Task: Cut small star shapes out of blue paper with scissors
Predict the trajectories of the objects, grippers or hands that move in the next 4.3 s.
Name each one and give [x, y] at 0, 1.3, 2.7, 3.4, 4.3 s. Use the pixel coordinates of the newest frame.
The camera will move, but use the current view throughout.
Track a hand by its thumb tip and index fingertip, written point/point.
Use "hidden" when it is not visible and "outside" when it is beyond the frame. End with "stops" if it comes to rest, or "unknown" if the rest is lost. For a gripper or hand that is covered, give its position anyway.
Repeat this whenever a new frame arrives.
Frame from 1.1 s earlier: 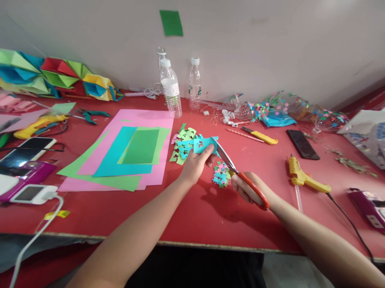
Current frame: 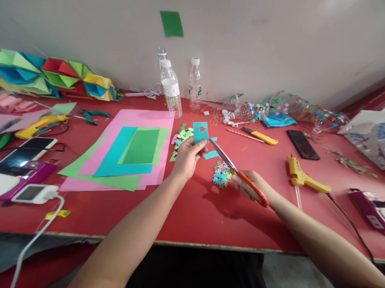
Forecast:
left hand: [207, 141]/[205, 145] [207, 143]/[202, 149] [207, 144]/[203, 149] [208, 144]/[207, 152] [210, 145]/[209, 153]

